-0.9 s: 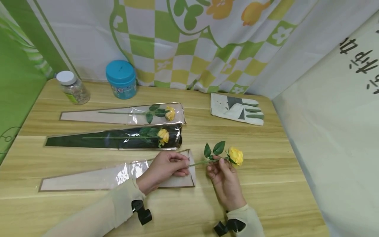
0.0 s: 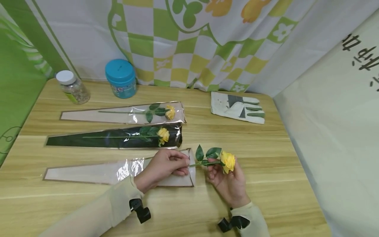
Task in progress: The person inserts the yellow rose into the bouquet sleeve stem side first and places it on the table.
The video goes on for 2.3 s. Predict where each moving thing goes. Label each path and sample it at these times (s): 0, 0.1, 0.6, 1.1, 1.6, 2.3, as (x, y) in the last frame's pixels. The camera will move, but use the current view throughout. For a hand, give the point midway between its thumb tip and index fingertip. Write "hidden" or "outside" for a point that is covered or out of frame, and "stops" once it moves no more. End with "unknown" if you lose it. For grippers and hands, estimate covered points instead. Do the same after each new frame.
yellow rose with stem: (223, 162) (222, 162) (213, 162) (206, 162) (197, 163) (192, 164)
right hand: (226, 157) (224, 157) (218, 157) (218, 160) (207, 163) (202, 164)

